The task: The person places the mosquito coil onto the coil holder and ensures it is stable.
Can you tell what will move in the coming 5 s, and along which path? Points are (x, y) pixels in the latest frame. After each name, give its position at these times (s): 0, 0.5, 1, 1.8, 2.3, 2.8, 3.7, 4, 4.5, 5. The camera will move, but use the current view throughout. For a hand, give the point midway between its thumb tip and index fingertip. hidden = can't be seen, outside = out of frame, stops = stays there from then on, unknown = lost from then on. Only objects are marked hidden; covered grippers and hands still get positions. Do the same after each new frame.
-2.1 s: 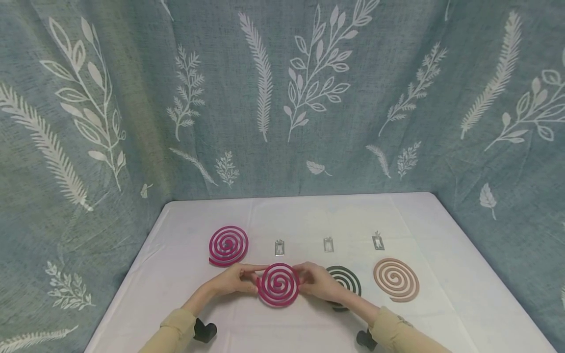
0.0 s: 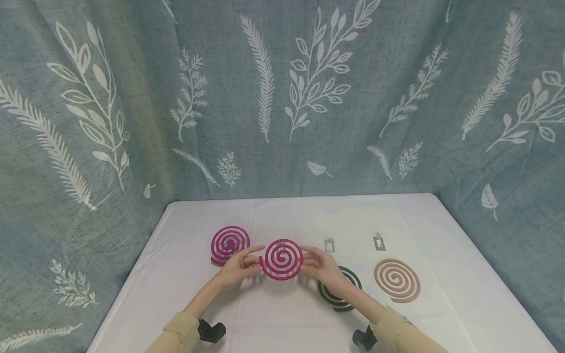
magenta spiral mosquito coil: (282, 259) (282, 252) (283, 246) (283, 237) (281, 234) (282, 233) (282, 235) stops
left hand: (252, 255) (253, 251) (253, 247) (255, 241) stops
right hand: (288, 255) (289, 248) (291, 243) (289, 236) stops

